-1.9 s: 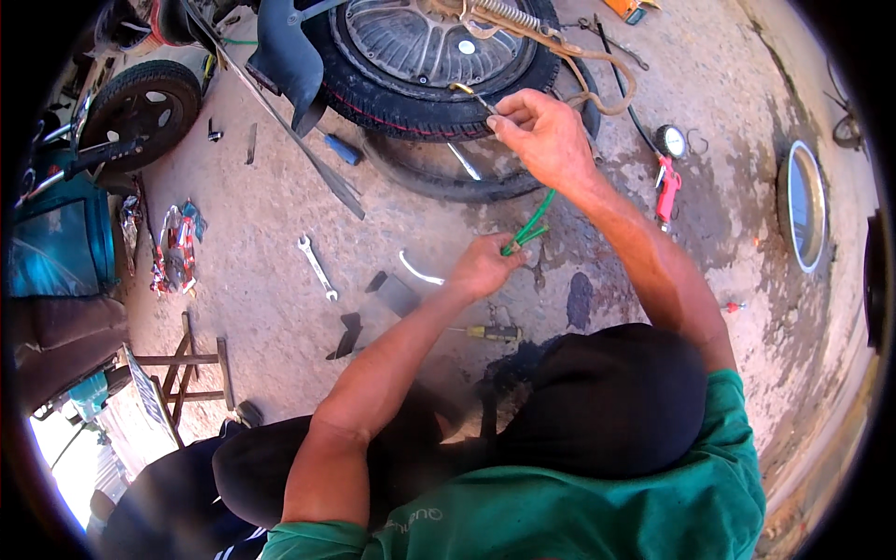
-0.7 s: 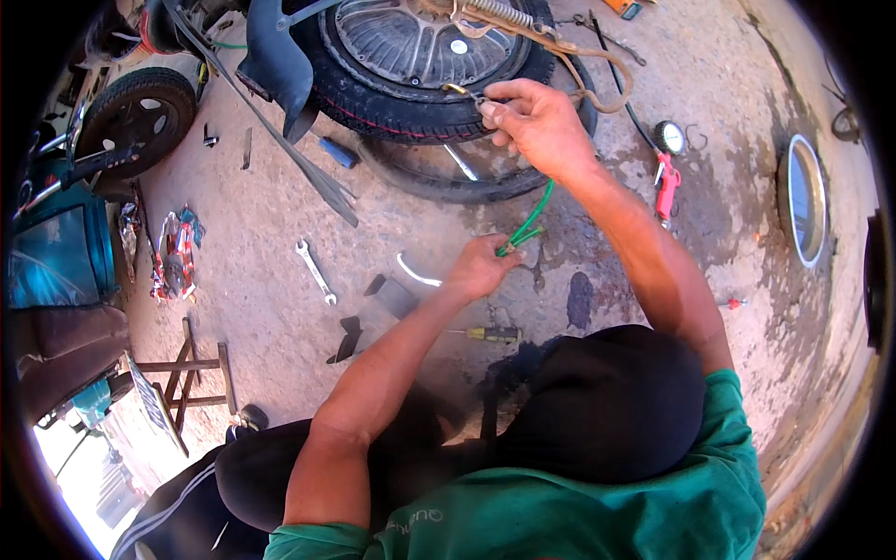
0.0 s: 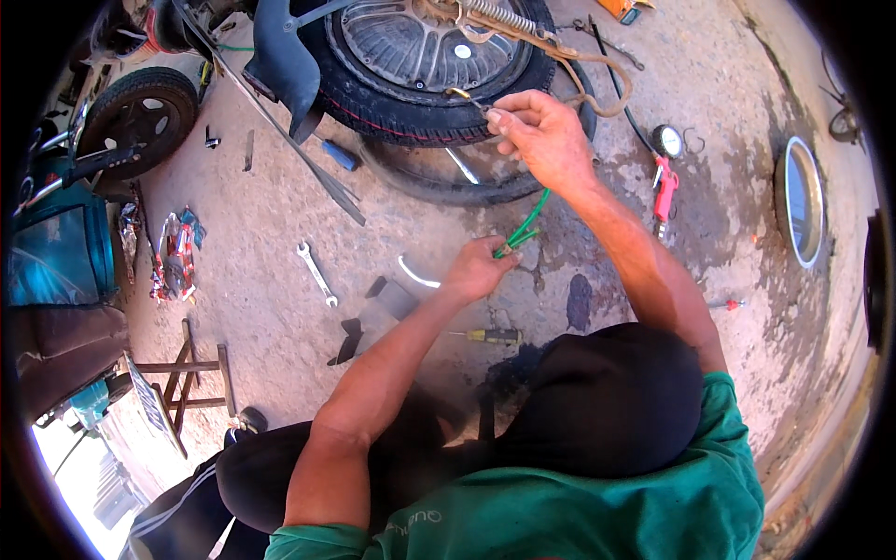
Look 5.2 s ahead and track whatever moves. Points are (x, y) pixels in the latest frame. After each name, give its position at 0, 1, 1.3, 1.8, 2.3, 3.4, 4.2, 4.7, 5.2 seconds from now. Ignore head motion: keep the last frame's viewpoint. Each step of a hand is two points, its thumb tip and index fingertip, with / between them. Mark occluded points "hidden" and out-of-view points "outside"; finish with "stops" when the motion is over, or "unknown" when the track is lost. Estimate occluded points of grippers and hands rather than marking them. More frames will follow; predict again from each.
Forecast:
green air hose: (524, 228) (522, 231) (523, 231) (524, 230) (521, 232) (520, 231) (519, 232) (493, 212) (494, 213)
left hand: (518, 257)/(505, 259) (519, 260)/(503, 263) (519, 260)/(503, 263) (519, 260)/(504, 262) (516, 261)/(505, 260) (513, 259)/(498, 264) (515, 260)/(502, 264) (495, 237)/(489, 236) (494, 236)/(486, 232)

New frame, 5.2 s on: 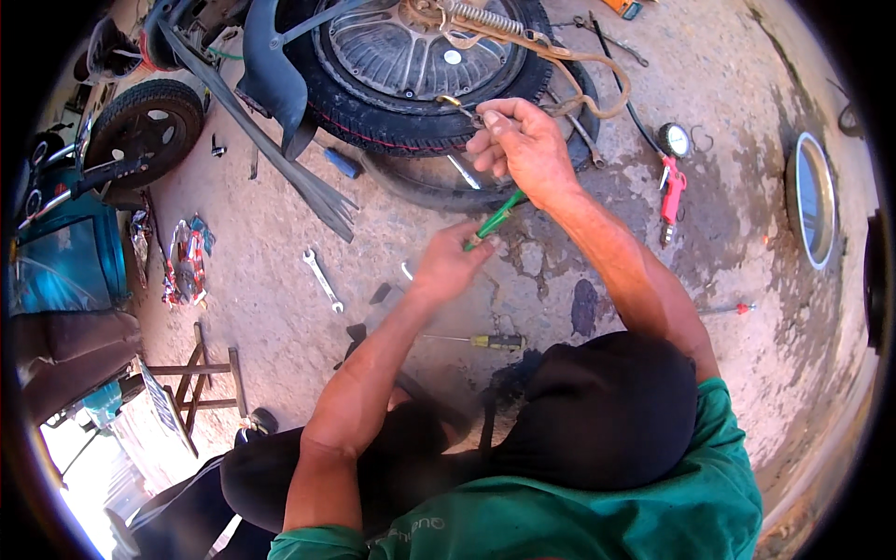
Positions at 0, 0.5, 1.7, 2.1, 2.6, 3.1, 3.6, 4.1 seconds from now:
green air hose: (494, 218) (495, 219) (498, 231) (501, 222) (485, 199) (491, 205) stops
left hand: (495, 243)/(487, 238) (494, 246)/(487, 244) (491, 257)/(478, 259) (494, 250)/(484, 248) (498, 239)/(483, 218) (497, 240)/(488, 225) (498, 238)/(485, 230) (500, 237)/(484, 233)
right hand: (488, 115)/(479, 114) (492, 112)/(482, 111) (470, 111)/(476, 110) (485, 108)/(489, 114) (490, 124)/(485, 107) (488, 137)/(489, 110) (483, 129)/(492, 112) (479, 125)/(488, 112)

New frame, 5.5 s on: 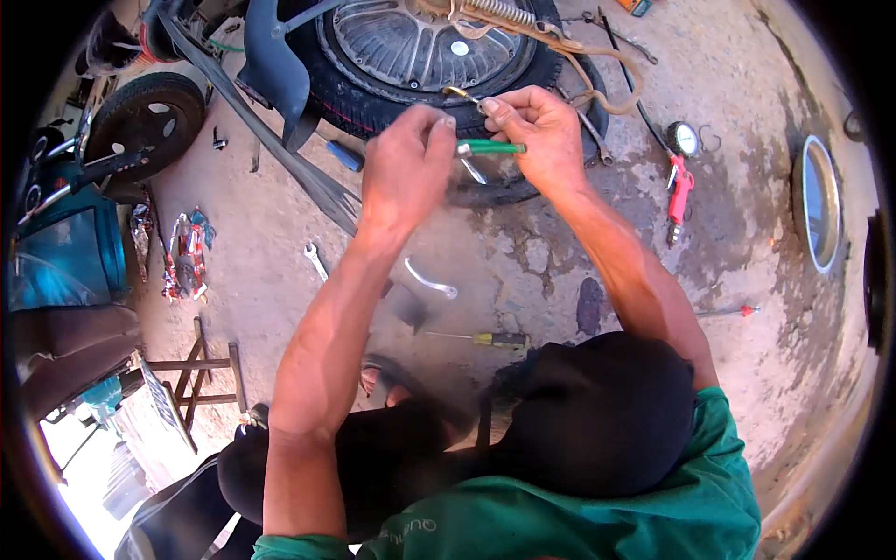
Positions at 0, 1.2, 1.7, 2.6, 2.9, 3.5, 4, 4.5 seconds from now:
green air hose: (487, 146) (469, 134) (465, 133) (457, 129) (452, 126) (468, 134) stops
left hand: (451, 122)/(447, 126) (456, 102)/(456, 88) (446, 98)/(450, 86) (455, 97)/(456, 89) (446, 98)/(448, 87) (453, 101)/(456, 92) stops
right hand: (485, 104)/(491, 109) (484, 114)/(487, 118) (481, 120)/(485, 110) (473, 110)/(483, 112) (467, 107)/(465, 114) (480, 111)/(492, 101) (478, 108)/(483, 121) (476, 101)/(475, 131)

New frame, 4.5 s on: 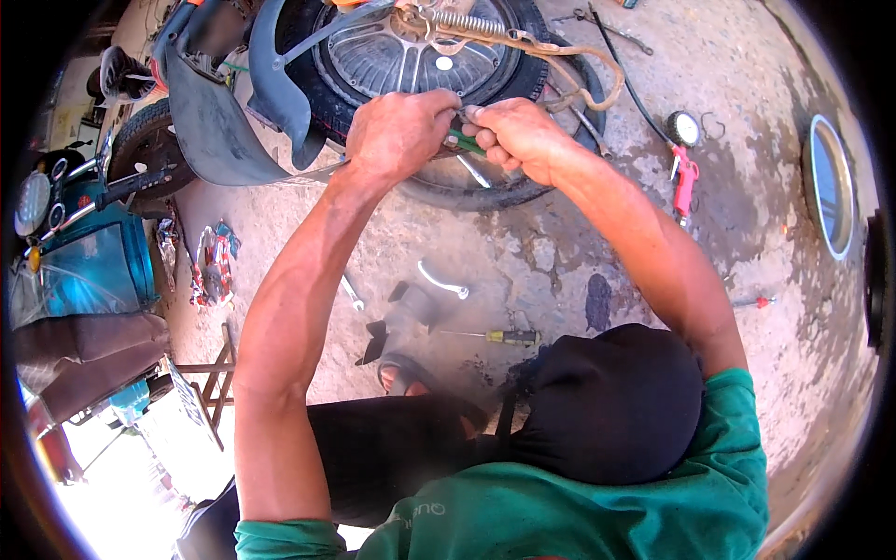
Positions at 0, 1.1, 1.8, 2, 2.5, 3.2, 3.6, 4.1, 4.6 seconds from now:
right hand: (468, 109)/(470, 138) (468, 114)/(469, 131) (470, 117)/(477, 131) (469, 113)/(482, 120) (471, 120)/(480, 118) (470, 112)/(479, 131) (469, 123)/(482, 119) stops

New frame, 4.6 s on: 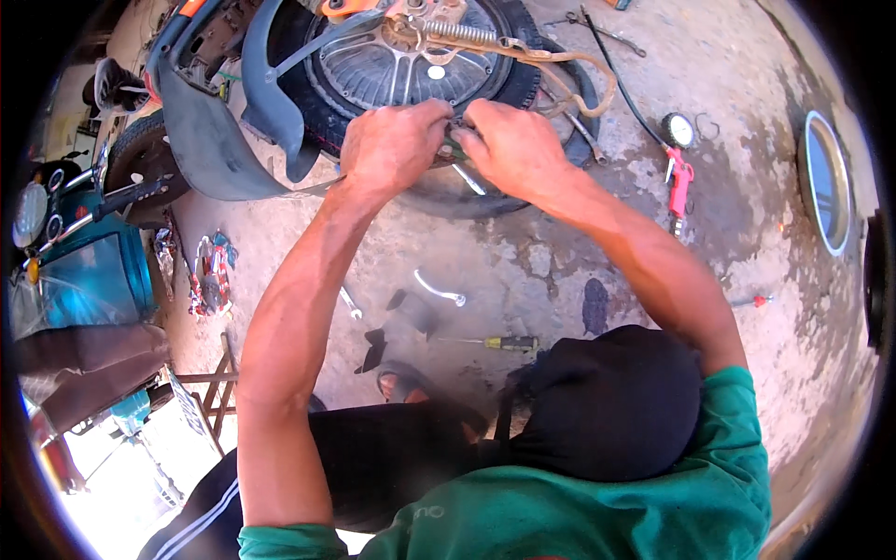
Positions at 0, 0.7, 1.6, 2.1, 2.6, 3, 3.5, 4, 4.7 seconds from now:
green air hose: (452, 146) (451, 145) (447, 147) (446, 145) (447, 143) (448, 141) (457, 148) (551, 169) (587, 178)
left hand: (439, 124)/(445, 112) (442, 124)/(443, 114) (435, 118)/(437, 110) (434, 119)/(437, 111) (436, 119)/(439, 111) (438, 119)/(440, 110) (439, 121)/(439, 112) (517, 169)/(515, 170) (594, 232)/(584, 250)
right hand: (459, 131)/(478, 129) (456, 133)/(478, 131) (456, 135)/(473, 136) (455, 140)/(476, 135) (457, 136)/(474, 131) (457, 132)/(472, 125) (476, 146)/(490, 143) (564, 267)/(569, 255) (638, 250)/(641, 239)

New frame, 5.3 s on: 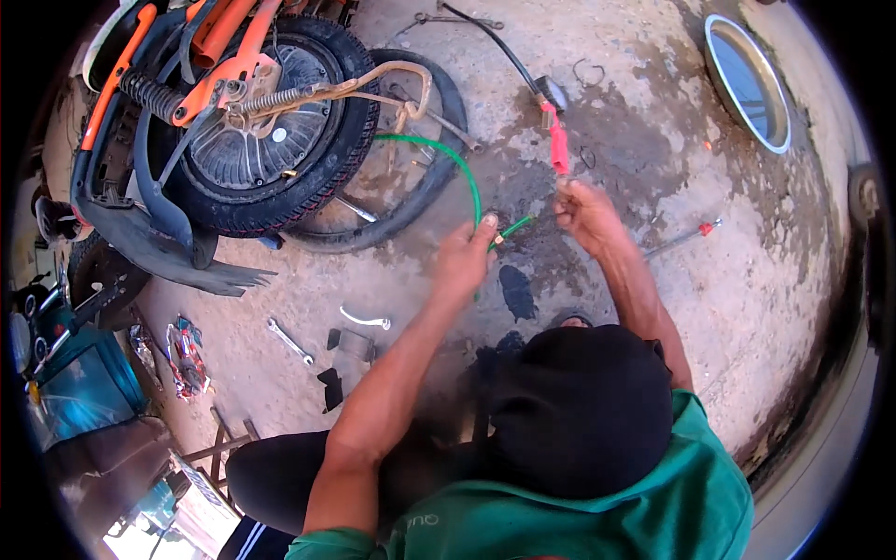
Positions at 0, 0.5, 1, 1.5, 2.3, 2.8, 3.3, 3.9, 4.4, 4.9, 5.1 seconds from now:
green air hose: (468, 174) (437, 177) (415, 188) (406, 190) (402, 190) (417, 190) (430, 192) (425, 203) (428, 208) (435, 201) (439, 201)
red tire inflator gun with gauge: (557, 137) (530, 133) (575, 164) (581, 188) (579, 190) (589, 192) (589, 177) (587, 171) (580, 167) (555, 145) (553, 146)
left hand: (494, 215)/(494, 240) (471, 230)/(470, 231) (448, 232)/(456, 226) (435, 228)/(449, 222) (430, 227)/(444, 222) (453, 231)/(455, 227) (465, 232)/(466, 232) (470, 241)/(467, 244) (474, 243)/(473, 249) (453, 252)/(465, 250) (459, 254)/(463, 245)
right hand: (562, 188)/(562, 184) (508, 189)/(500, 183) (506, 199)/(518, 177) (514, 213)/(524, 192) (514, 217)/(524, 198) (512, 214)/(522, 200) (527, 176)/(516, 200) (521, 175)/(510, 196) (522, 176)/(515, 204) (506, 171)/(504, 195) (504, 171)/(504, 194)

